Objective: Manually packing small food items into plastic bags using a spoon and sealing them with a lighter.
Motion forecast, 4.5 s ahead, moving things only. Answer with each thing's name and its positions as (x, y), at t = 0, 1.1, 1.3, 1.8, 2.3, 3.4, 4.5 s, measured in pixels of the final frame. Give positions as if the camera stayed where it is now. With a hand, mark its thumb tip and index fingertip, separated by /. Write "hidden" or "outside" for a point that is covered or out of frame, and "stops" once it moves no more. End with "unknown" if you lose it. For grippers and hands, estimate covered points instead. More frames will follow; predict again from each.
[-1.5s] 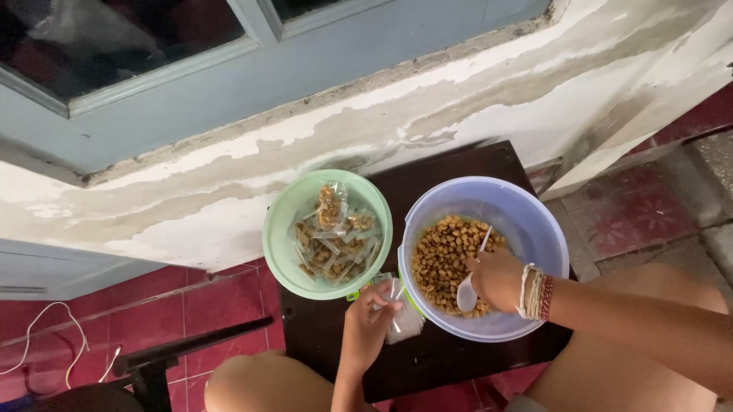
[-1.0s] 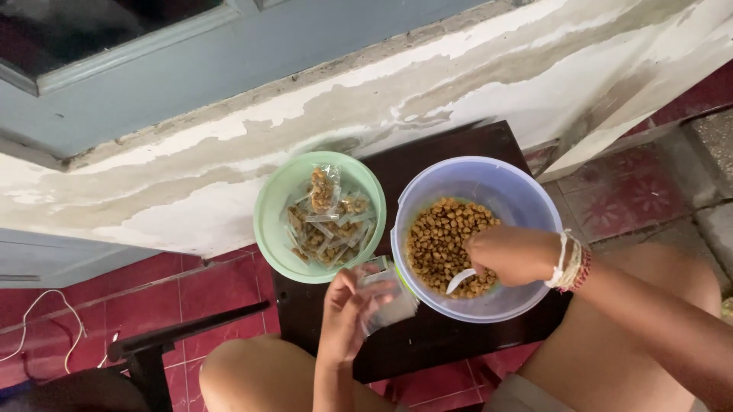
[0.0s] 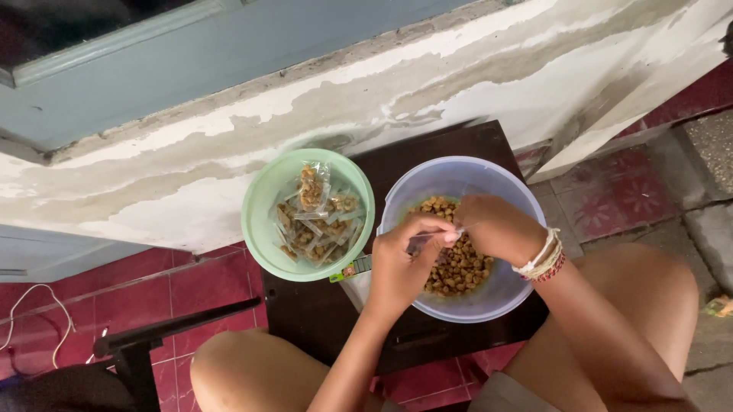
white plastic spoon: (459, 231) (472, 274) (474, 267) (479, 211) (490, 176) (493, 177) (464, 261)
small clear plastic bag: (433, 240) (453, 229) (454, 226) (445, 228) (448, 220) stops
right hand: (471, 226)/(465, 226) (487, 250)/(482, 265) (495, 245)/(489, 252) (516, 199)/(498, 199) (529, 167)/(515, 168) (526, 171)/(518, 172) (456, 252)/(477, 252)

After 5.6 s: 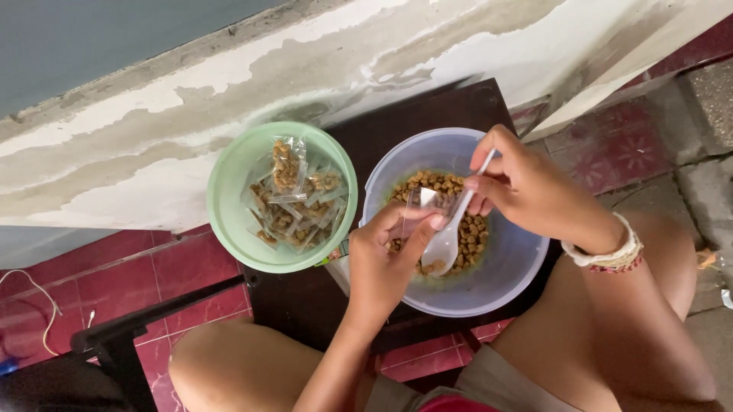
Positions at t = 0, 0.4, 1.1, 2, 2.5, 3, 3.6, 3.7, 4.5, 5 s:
white plastic spoon: (457, 219) (477, 195) (491, 177) (513, 145) (515, 149) (511, 156) (548, 129) (536, 147) (514, 155) (523, 143)
small clear plastic bag: (425, 206) (433, 206) (434, 200) (439, 201) (435, 198) (433, 198) (434, 195) (431, 194) (425, 190) (437, 198)
left hand: (440, 221)/(438, 217) (447, 223)/(444, 220) (448, 215)/(444, 211) (451, 215)/(444, 214) (453, 219)/(447, 207) (453, 218)/(449, 208) (452, 217)/(448, 202) (450, 216)/(446, 202) (435, 206)/(432, 204) (450, 216)/(438, 210)
right hand: (470, 184)/(478, 171) (494, 158)/(506, 147) (518, 133)/(532, 129) (567, 109)/(579, 97) (576, 107)/(601, 100) (573, 125)/(601, 120) (638, 82)/(669, 87) (592, 108)/(620, 95) (553, 115)/(565, 106) (590, 100)/(612, 101)

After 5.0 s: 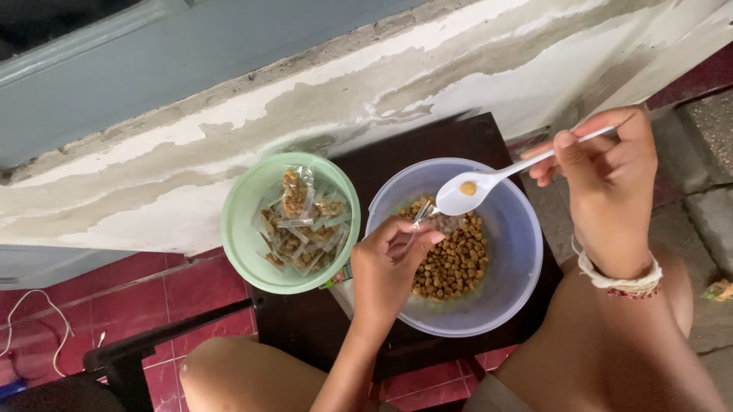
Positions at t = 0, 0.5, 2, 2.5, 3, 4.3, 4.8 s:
white plastic spoon: (504, 173) (480, 194) (477, 191) (455, 240) (465, 260) (472, 210) (459, 222)
left hand: (440, 238)/(430, 232) (435, 234)/(429, 228) (439, 238)/(427, 214) stops
right hand: (560, 135)/(580, 136) (537, 175)/(566, 170) (546, 157)/(578, 163) (482, 218)/(447, 188) (485, 240)/(465, 244) (511, 175)/(524, 171) (475, 207)/(484, 201)

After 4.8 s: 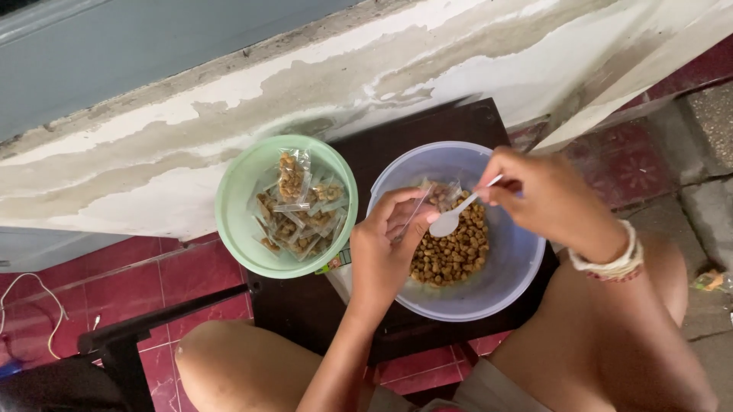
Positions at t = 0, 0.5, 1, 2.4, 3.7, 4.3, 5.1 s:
white plastic spoon: (460, 208) (440, 250) (439, 248) (474, 189) (491, 149) (506, 123) (454, 232)
small clear plastic bag: (434, 199) (434, 202) (430, 199) (428, 197) stops
right hand: (477, 193)/(486, 187) (447, 227)/(458, 231) (465, 217)/(465, 215) (507, 159)/(515, 155) (555, 128)/(572, 125) (584, 108)/(611, 108) (478, 206)/(450, 209)

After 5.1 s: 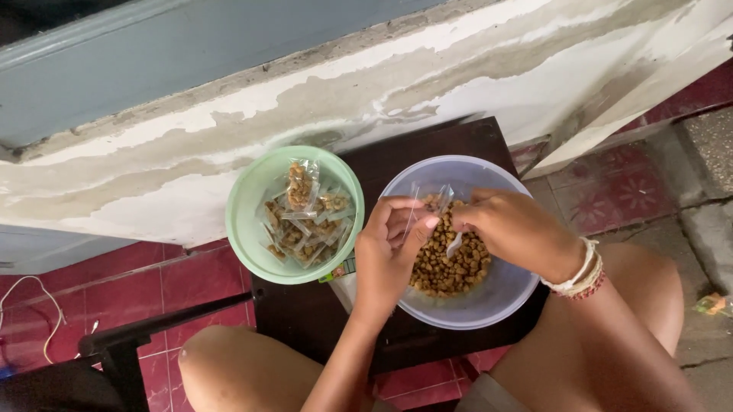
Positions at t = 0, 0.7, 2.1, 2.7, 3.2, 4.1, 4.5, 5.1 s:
white plastic spoon: (456, 241) (469, 263) (431, 254) (434, 248) (439, 255) (486, 163) (489, 151) (478, 165)
right hand: (480, 217)/(453, 220) (476, 234)/(469, 235) (442, 234)/(441, 238) (460, 217)/(454, 216) (472, 211)/(464, 206) (548, 140)/(567, 135) (564, 139)/(595, 139) (560, 172)/(587, 171)

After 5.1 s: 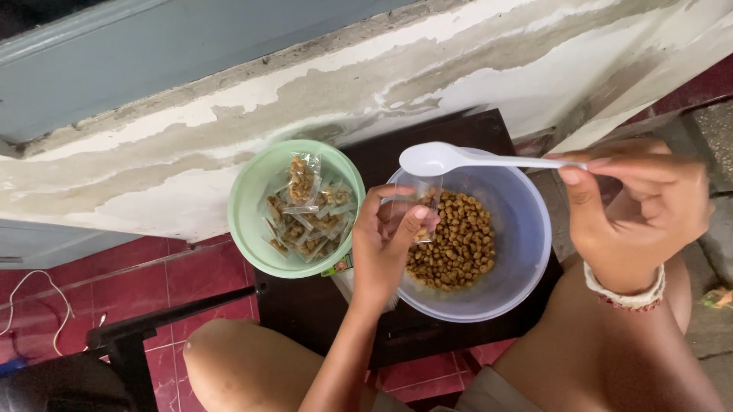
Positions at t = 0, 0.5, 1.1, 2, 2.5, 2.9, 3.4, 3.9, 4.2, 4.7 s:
white plastic spoon: (481, 159) (448, 225) (422, 246) (440, 225) (435, 246) (436, 246) (437, 252) (440, 257) (439, 255) (444, 223)
left hand: (422, 211)/(413, 195) (430, 214)/(413, 193) stops
right hand: (565, 166)/(592, 165) (470, 210)/(470, 208) (449, 217)/(444, 210) (467, 205)/(466, 204) (464, 218)/(457, 214) (464, 219)/(445, 195) (467, 239)/(468, 234) (476, 240)/(477, 244) (482, 225)/(472, 235) (489, 198)/(470, 196)

